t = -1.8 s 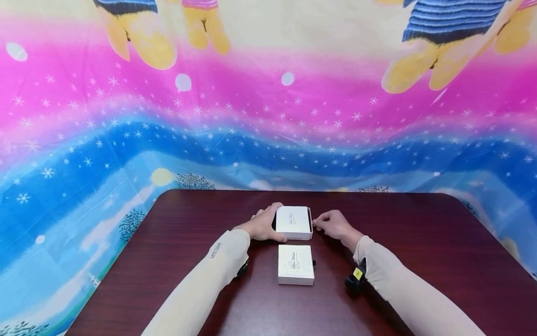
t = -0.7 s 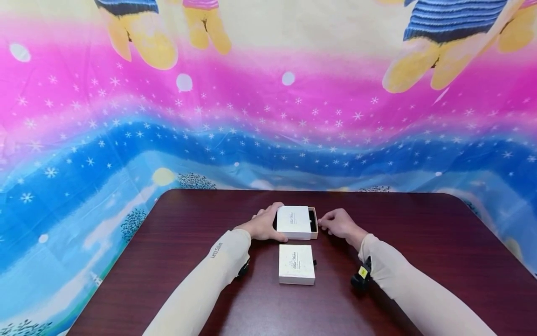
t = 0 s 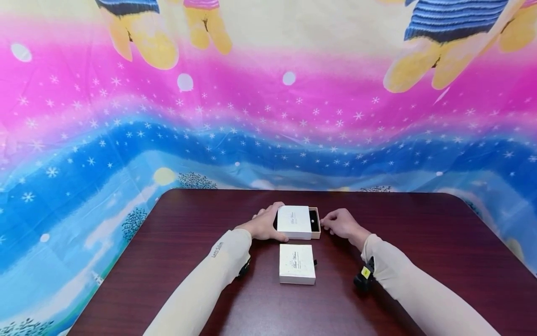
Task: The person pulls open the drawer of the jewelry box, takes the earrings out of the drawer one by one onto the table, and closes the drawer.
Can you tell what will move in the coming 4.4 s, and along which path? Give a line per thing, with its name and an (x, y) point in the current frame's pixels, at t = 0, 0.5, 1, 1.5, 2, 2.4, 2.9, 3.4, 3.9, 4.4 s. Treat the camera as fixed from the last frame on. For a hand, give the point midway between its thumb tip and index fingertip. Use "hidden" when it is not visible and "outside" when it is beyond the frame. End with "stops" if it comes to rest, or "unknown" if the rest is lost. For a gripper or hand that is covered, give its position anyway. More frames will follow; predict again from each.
right hand: (325, 225) (327, 225) (329, 225) (332, 225) (334, 225) (336, 226) (337, 226) (339, 226) (342, 227) (344, 227)

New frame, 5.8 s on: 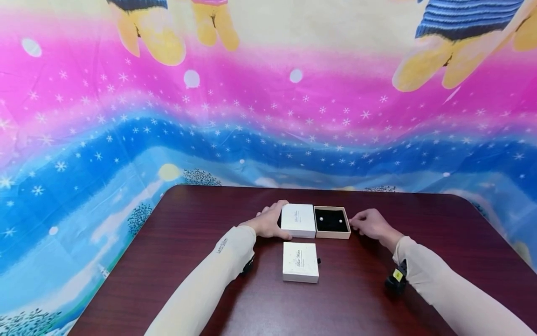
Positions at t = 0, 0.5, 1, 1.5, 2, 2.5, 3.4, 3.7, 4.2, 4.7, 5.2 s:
right hand: (354, 225) (355, 224) (357, 218) (355, 211) (351, 207) (342, 208) (330, 213) (329, 214) (327, 216) stops

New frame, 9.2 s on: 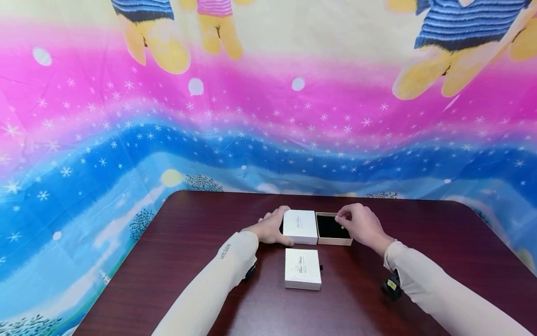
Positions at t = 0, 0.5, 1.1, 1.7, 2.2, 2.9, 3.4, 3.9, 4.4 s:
pearl stud earring: (336, 217) (340, 215) (345, 214) (353, 213) (359, 216) (363, 220) (364, 221) stops
right hand: (340, 219) (344, 218) (349, 215) (357, 215) (364, 218) (367, 221) (368, 222) (368, 223) (371, 225)

